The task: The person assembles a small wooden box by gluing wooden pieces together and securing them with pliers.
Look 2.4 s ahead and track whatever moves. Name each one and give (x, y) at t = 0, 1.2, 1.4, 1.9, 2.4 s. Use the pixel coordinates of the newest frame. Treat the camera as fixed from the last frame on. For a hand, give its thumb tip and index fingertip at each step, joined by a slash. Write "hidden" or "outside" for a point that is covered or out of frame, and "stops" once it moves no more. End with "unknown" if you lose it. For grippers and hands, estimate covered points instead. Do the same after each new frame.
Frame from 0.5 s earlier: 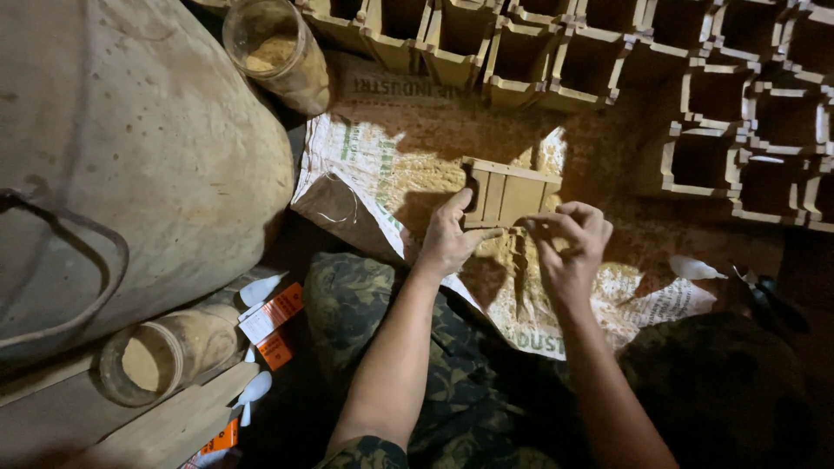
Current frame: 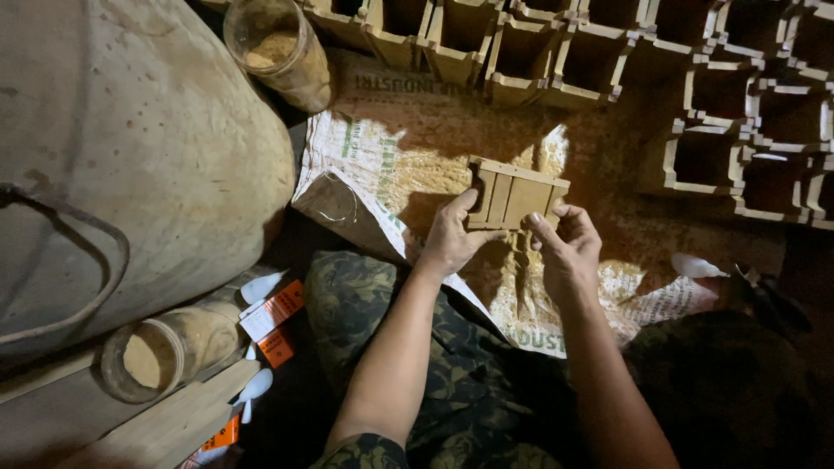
right hand: (537, 215)/(555, 210) (529, 218)/(556, 207) (516, 226)/(556, 210) (521, 230)/(558, 210) (547, 219)/(552, 210)

